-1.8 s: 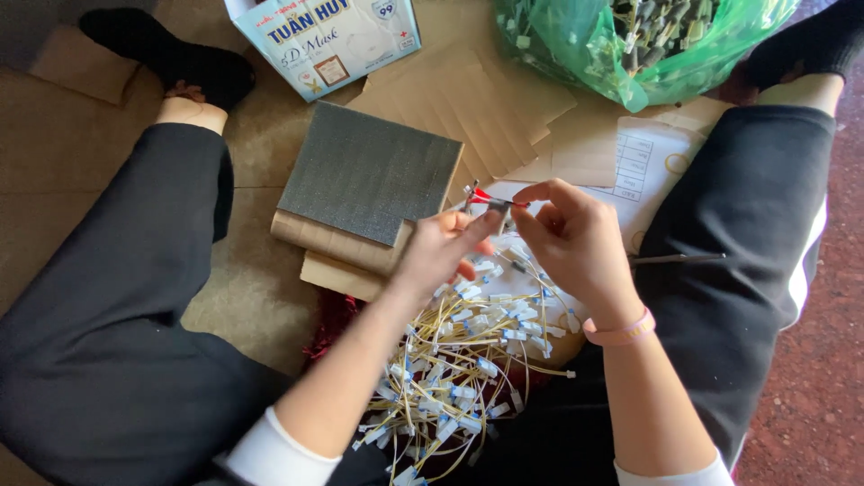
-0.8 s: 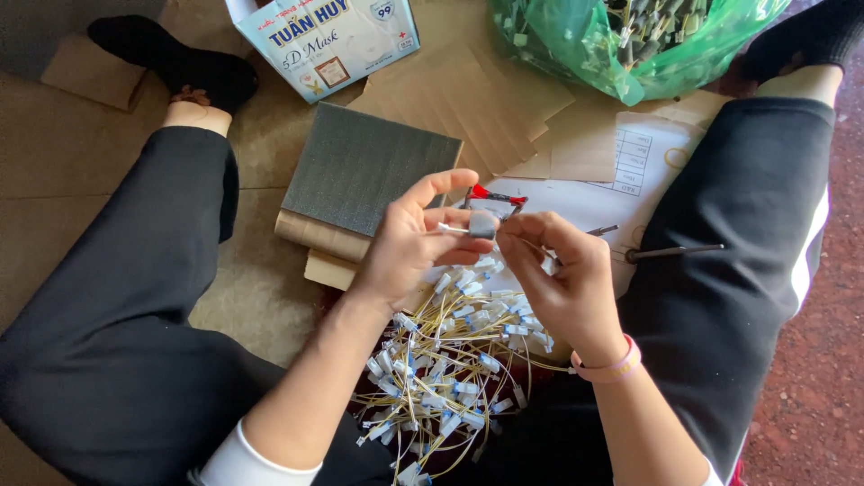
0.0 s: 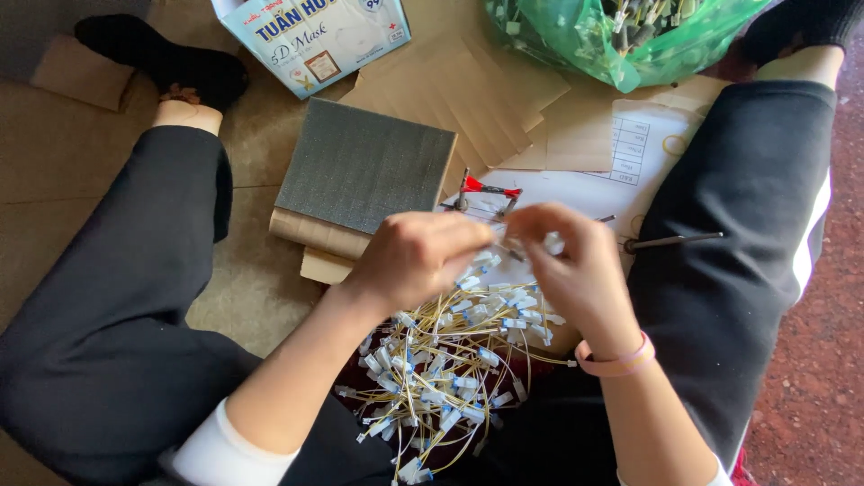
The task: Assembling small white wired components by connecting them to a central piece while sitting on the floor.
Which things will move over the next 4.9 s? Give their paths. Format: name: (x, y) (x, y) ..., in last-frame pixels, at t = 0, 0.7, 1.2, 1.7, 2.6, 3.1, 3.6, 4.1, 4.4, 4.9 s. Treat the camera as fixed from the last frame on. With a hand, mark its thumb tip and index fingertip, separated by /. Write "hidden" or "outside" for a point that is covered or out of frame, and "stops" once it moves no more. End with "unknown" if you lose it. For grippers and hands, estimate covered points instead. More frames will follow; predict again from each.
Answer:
yellow-white wire with white connectors: (513, 244) (503, 239) (497, 235) (497, 235) (497, 235) (497, 235) (497, 235) hidden hidden hidden
yellow-white wire with white connectors: hidden hidden hidden (534, 270) (506, 193) stops
small gray foam strip: (497, 239) hidden hidden (473, 235) (473, 235) (473, 235) (473, 235) hidden hidden hidden
small gray foam strip: hidden hidden hidden hidden hidden (387, 217) (370, 225) (470, 216) (486, 207) (488, 209)
left hand: (482, 241)/(501, 238) (529, 269)/(528, 262) (493, 235)/(499, 234) (543, 325)/(543, 321) (403, 202)/(407, 188) (379, 229)/(390, 214) (360, 233)/(378, 217) (473, 227)/(464, 210) (487, 208)/(457, 202) (497, 183)/(461, 198)
right hand: (523, 240)/(505, 221) (568, 218)/(557, 203) (544, 289)/(554, 296) (529, 273)/(541, 304) (513, 211)/(508, 189) (511, 208)/(508, 193) (510, 210)/(504, 191) (510, 203)/(505, 193) (512, 203)/(505, 194) (516, 212)/(505, 197)

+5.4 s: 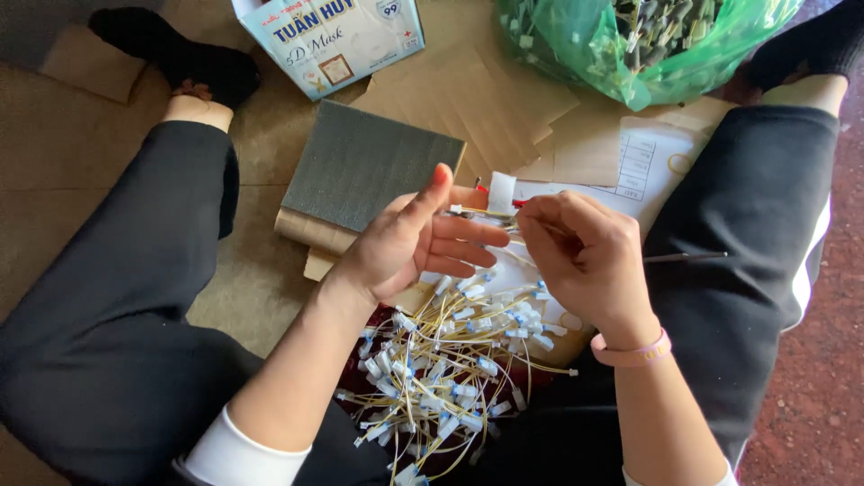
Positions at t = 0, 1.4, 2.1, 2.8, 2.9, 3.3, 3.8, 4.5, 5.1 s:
yellow-white wire with white connectors: (510, 217) (520, 248) hidden hidden hidden hidden hidden hidden hidden
yellow-white wire with white connectors: hidden hidden hidden (501, 185) (507, 186) (514, 203) stops
small gray foam strip: (501, 196) (503, 244) hidden hidden hidden hidden hidden hidden hidden
small gray foam strip: hidden hidden hidden hidden hidden (377, 227) (365, 219) (498, 215) (496, 216)
left hand: (439, 161)/(489, 204) (511, 251)/(528, 229) (449, 329)/(432, 327) (470, 180)/(468, 177) (475, 168)/(469, 171) (388, 248)/(380, 211) (353, 230)/(372, 207) (497, 216)/(468, 210) (504, 198)/(466, 211)
right hand: (530, 218)/(520, 216) (518, 243)/(513, 258) (544, 218)/(536, 215) (508, 189)/(500, 179) (509, 186)/(503, 179) (520, 214)/(518, 194) (526, 212)/(521, 195) stops

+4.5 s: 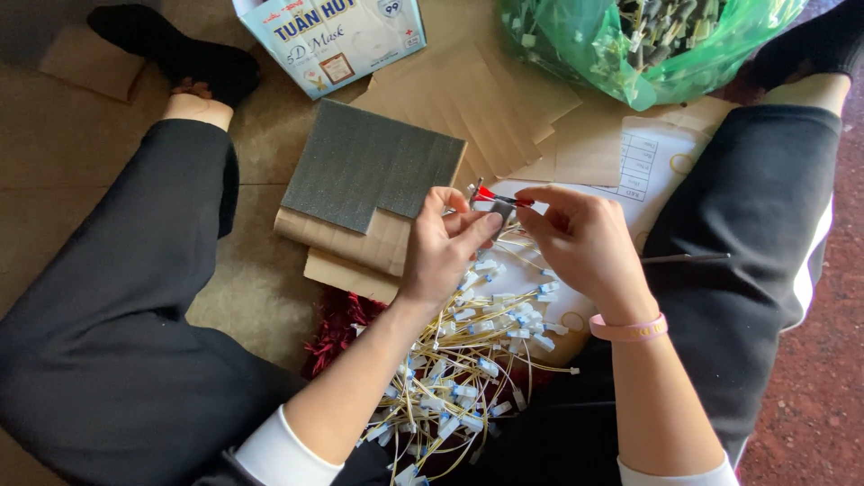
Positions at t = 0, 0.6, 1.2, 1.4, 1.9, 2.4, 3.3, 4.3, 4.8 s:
yellow-white wire with white connectors: (516, 203) (514, 203) (523, 225) (523, 225) (521, 226) (523, 249) (530, 247) hidden hidden
yellow-white wire with white connectors: hidden hidden hidden hidden hidden hidden hidden (459, 284) (510, 200)
small gray foam strip: (501, 215) (499, 215) (503, 226) (506, 217) (505, 218) (507, 248) (518, 248) hidden hidden
left hand: (500, 215)/(471, 209) (508, 198)/(468, 210) (493, 201)/(499, 214) (516, 232)/(490, 206) (475, 181)/(496, 177) (525, 264)/(534, 218) (525, 255)/(548, 228) (452, 287)/(448, 300) (449, 176)/(452, 182)
right hand: (526, 213)/(520, 194) (531, 218)/(520, 191) (532, 222)/(522, 219) (536, 225)/(526, 223) (532, 227)/(524, 235) (526, 245)/(516, 254) (534, 246)/(524, 257) (459, 283)/(432, 271) (513, 207)/(512, 194)

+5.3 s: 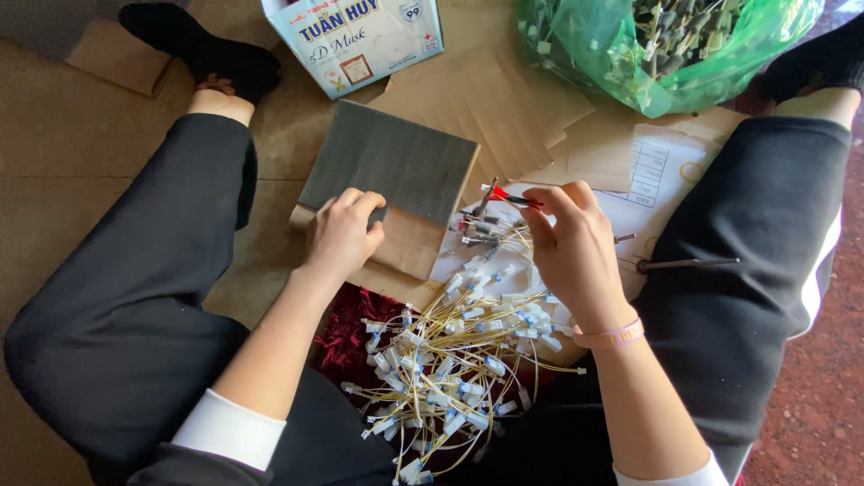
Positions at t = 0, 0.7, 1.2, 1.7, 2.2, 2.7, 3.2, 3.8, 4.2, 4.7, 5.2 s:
yellow-white wire with white connectors: (527, 203) (528, 201) (526, 203) (528, 200) (528, 200) (527, 201) (529, 214) (522, 224) (531, 227) (531, 235) hidden
small gray foam strip: (377, 216) (361, 210) (469, 219) (509, 208) (509, 208) (511, 212) (513, 200) (508, 216) (515, 223) hidden hidden
left hand: (376, 227)/(381, 207) (351, 217)/(367, 195) (470, 229)/(470, 202) (508, 210)/(486, 209) (507, 211)/(487, 213) (519, 194)/(491, 208) (474, 154)/(522, 195) (501, 200)/(505, 177) (514, 205)/(517, 174) (518, 236)/(539, 233) (496, 349)/(481, 332)
right hand: (531, 211)/(528, 198) (532, 211)/(528, 196) (540, 213)/(533, 198) (541, 211)/(533, 199) (539, 210)/(532, 200) (536, 215)/(531, 198) (536, 216)/(530, 213) (536, 223)/(528, 225) (539, 230)/(532, 241) (527, 237)/(525, 241) (565, 200)/(555, 194)

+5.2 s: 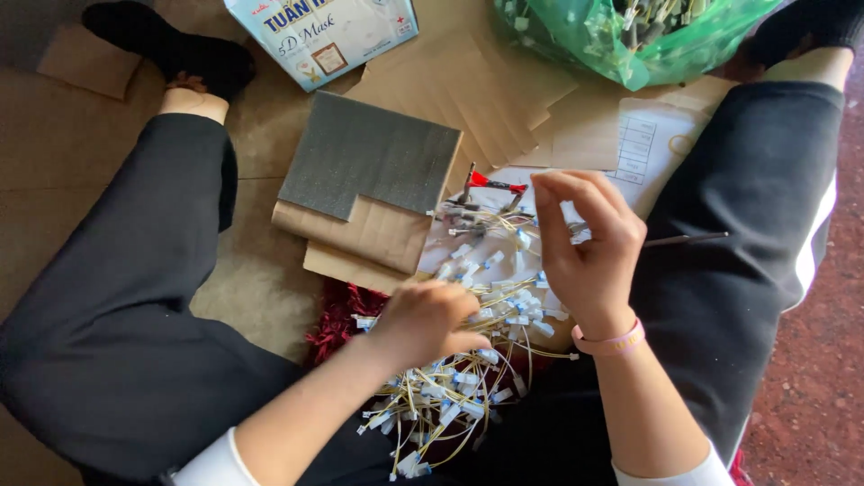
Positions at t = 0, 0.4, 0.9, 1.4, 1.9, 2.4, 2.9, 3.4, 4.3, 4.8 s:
small gray foam strip: hidden hidden hidden hidden (338, 209) (339, 209) (327, 195) (348, 210) (489, 192) (489, 202)
left hand: (487, 340)/(472, 323) (410, 330)/(413, 325) (419, 268)/(435, 281) (509, 254)/(520, 260) (352, 230)/(341, 188) (324, 204)/(339, 192) (323, 203)/(334, 185) (341, 186)/(358, 201) (493, 200)/(493, 201) (494, 184)/(492, 206)
right hand: (542, 185)/(531, 179) (451, 317)/(451, 321) (546, 191)/(500, 188) (484, 187)/(480, 172) (503, 190)/(495, 178) (506, 191)/(495, 178) (506, 192)/(495, 179) (507, 190)/(496, 179) (515, 194)/(496, 177) (516, 193)/(498, 178)

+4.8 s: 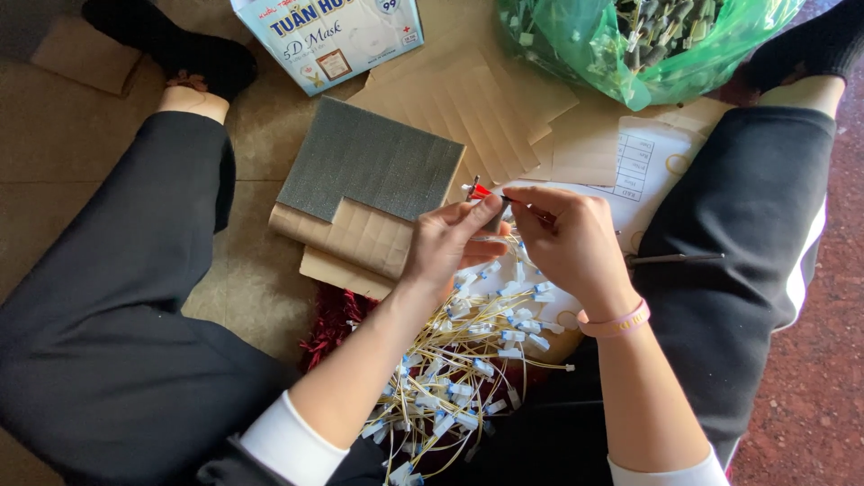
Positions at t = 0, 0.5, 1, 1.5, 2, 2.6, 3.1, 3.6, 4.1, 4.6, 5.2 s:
yellow-white wire with white connectors: (508, 200) (505, 211) (500, 223) (504, 229) (509, 237) (468, 247) (468, 247) (468, 247) (468, 247) (468, 247) hidden
small gray foam strip: (495, 216) (492, 192) (488, 213) (487, 226) (498, 238) hidden hidden hidden hidden hidden hidden
small gray foam strip: hidden hidden hidden hidden hidden hidden hidden hidden (325, 205) (313, 198) (464, 242)
left hand: (501, 198)/(498, 219) (442, 168)/(502, 216) (497, 235)/(488, 174) (464, 178)/(494, 172) (492, 247)/(524, 198) (476, 313)/(467, 290) (520, 349)/(540, 344) (491, 311)/(515, 302) (338, 217)/(333, 185) (312, 213)/(334, 195) (473, 240)/(474, 218)
right hand: (523, 208)/(505, 192) (525, 214)/(512, 216) (518, 220)/(504, 222) (513, 231)/(505, 240) (520, 237)/(509, 246) (543, 210)/(529, 204) (476, 332)/(444, 324) (508, 197)/(499, 186) (522, 207)/(505, 190) (521, 212)/(508, 187) (521, 213)/(515, 186)

